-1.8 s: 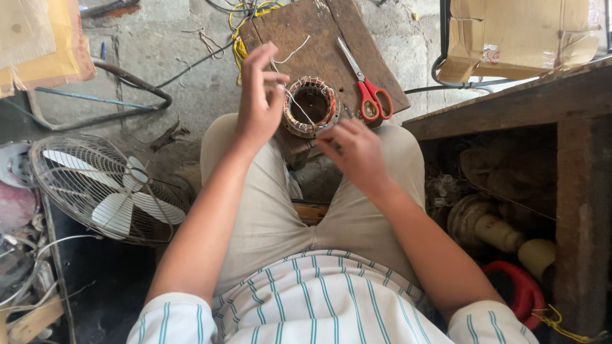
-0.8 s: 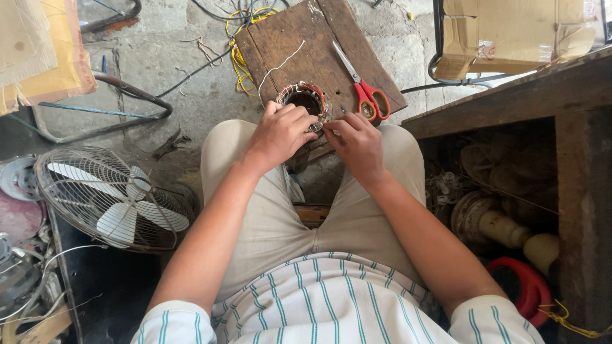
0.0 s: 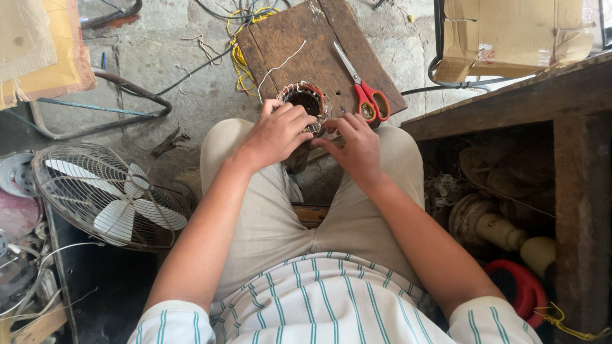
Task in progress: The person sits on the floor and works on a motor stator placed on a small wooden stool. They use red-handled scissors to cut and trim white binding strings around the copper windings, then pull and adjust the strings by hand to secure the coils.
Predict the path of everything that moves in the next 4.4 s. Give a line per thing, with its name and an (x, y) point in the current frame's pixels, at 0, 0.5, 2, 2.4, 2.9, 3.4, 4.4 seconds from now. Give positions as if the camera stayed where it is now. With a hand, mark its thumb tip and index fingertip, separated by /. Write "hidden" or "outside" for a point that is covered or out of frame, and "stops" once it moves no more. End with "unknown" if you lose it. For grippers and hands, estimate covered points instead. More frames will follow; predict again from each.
white binding string: (264, 79) (279, 81) (346, 149) (321, 135) (337, 139) (273, 86) (283, 103)
left hand: (311, 136)/(314, 121) (306, 121)/(309, 117) (316, 116)/(315, 111) (322, 119)/(313, 112) (290, 103)/(297, 108) (238, 72)/(219, 47) (289, 87)/(279, 74)
right hand: (314, 140)/(328, 126) (335, 142)/(334, 145) (353, 122)/(357, 114) (324, 139)/(327, 128) (378, 133)/(376, 155) (361, 108)/(367, 96) (311, 142)/(325, 130)

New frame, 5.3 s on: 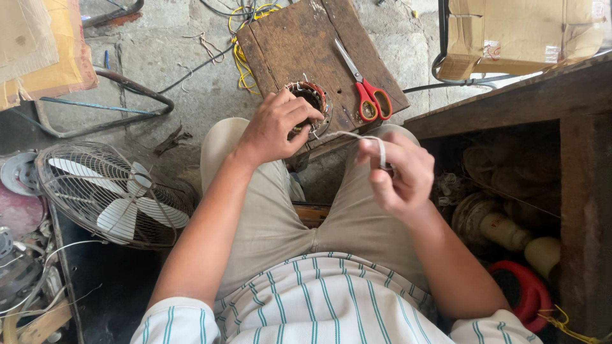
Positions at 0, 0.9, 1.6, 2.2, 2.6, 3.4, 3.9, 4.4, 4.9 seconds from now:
white binding string: (356, 137) (315, 139) (315, 138) (313, 138) (322, 136) (274, 92) (264, 87) (280, 98) (303, 130)
left hand: (308, 127)/(317, 118) (317, 124)/(303, 121) (303, 100)/(304, 88) (319, 125)/(308, 127) (246, 86)/(254, 120) (251, 64)/(251, 59) (238, 68)/(233, 69) (237, 62)/(235, 79) (300, 143)/(301, 123)
right hand: (375, 166)/(367, 144) (327, 134)/(329, 122) (320, 134)/(323, 129) (305, 147)/(316, 130) (378, 137)/(377, 160) (312, 138)/(320, 136) (313, 141)/(322, 138) (312, 137)/(317, 135) (309, 142)/(318, 138)

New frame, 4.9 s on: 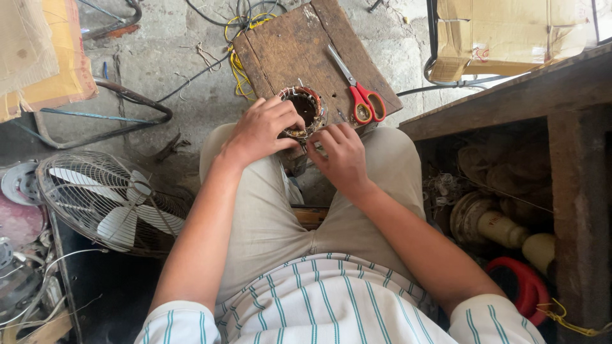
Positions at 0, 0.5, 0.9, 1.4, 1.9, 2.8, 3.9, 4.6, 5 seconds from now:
white binding string: (300, 134) (304, 140) (310, 144) (313, 162) (317, 161) (323, 175) (306, 144) (306, 143) (307, 148)
left hand: (298, 146)/(299, 126) (297, 144)/(297, 127) (301, 144)/(297, 129) (301, 142)/(299, 131) (298, 141)/(291, 136) (301, 138)/(296, 133) (297, 117)/(289, 116) (297, 140)/(297, 137) (300, 137)/(292, 137)
right hand: (307, 145)/(315, 141) (308, 145)/(311, 139) (306, 168)/(315, 164) (305, 197)/(326, 197) (309, 209)/(312, 186) (320, 173)/(335, 167) (308, 144)/(309, 139) (314, 139)/(318, 136) (313, 140)/(316, 137)

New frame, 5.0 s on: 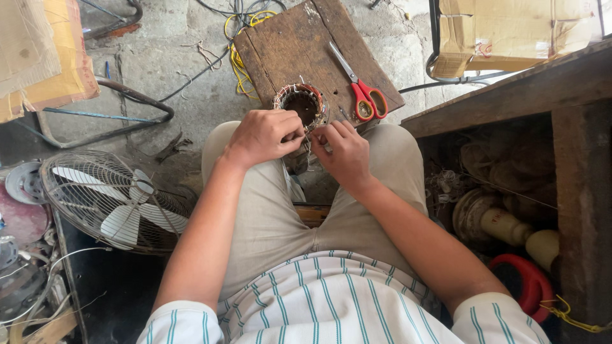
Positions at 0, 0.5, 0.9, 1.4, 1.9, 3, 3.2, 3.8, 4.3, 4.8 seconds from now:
white binding string: (308, 146) (309, 149) (309, 149) (310, 150) (309, 149) (323, 156) (319, 156) (273, 93) (262, 84) (271, 74)
left hand: (300, 135)/(292, 135) (305, 129)/(299, 126) (307, 120)/(303, 115) (310, 135)/(312, 123) (314, 130)/(303, 122) (313, 133)/(311, 130) (293, 104)/(298, 109) (235, 73)/(211, 42) (240, 76)/(244, 61) (310, 144)/(310, 121)
right hand: (314, 138)/(317, 135) (310, 140)/(316, 139) (309, 136)/(315, 136) (330, 118)/(336, 118) (310, 139)/(314, 129) (358, 194)/(350, 206) (346, 199)/(352, 217) (446, 94)/(417, 76) (305, 139)/(315, 139) (318, 143)/(327, 141)

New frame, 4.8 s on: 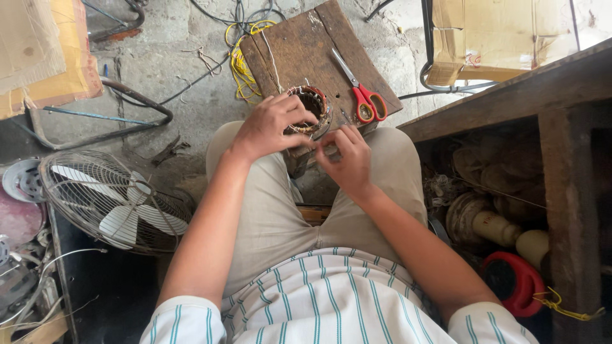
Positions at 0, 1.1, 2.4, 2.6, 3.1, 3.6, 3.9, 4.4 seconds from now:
white binding string: (275, 76) (257, 218) (316, 178) (305, 178) (298, 167) (290, 156) (293, 163) (291, 154)
left hand: (311, 145)/(312, 123) (202, 268)/(205, 247) (333, 179)/(312, 174) (324, 194)/(317, 180) (328, 201)/(324, 192) (321, 206)/(319, 195) (325, 213)/(325, 205) (325, 208)/(323, 200)
right hand: (319, 144)/(328, 143) (325, 192)/(336, 186) (323, 201)/(327, 193) (325, 192)/(327, 187) (327, 203)/(328, 188) (321, 198)/(326, 184) (322, 206)/(328, 193) (320, 198)/(328, 191)

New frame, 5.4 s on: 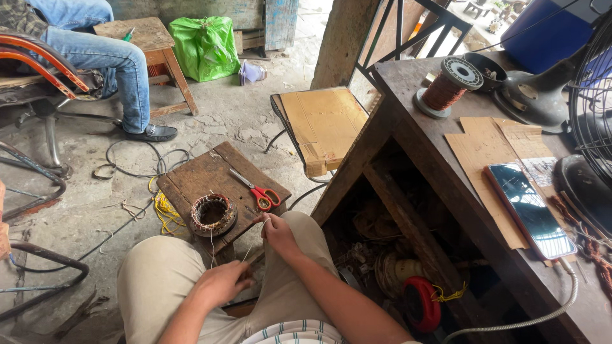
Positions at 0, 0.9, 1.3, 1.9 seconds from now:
white binding string: (234, 263) (215, 263) (213, 260) (214, 253)
left hand: (250, 283)/(246, 271) (246, 297)/(243, 283) stops
right hand: (265, 214)/(255, 223) (258, 258)/(242, 251) stops

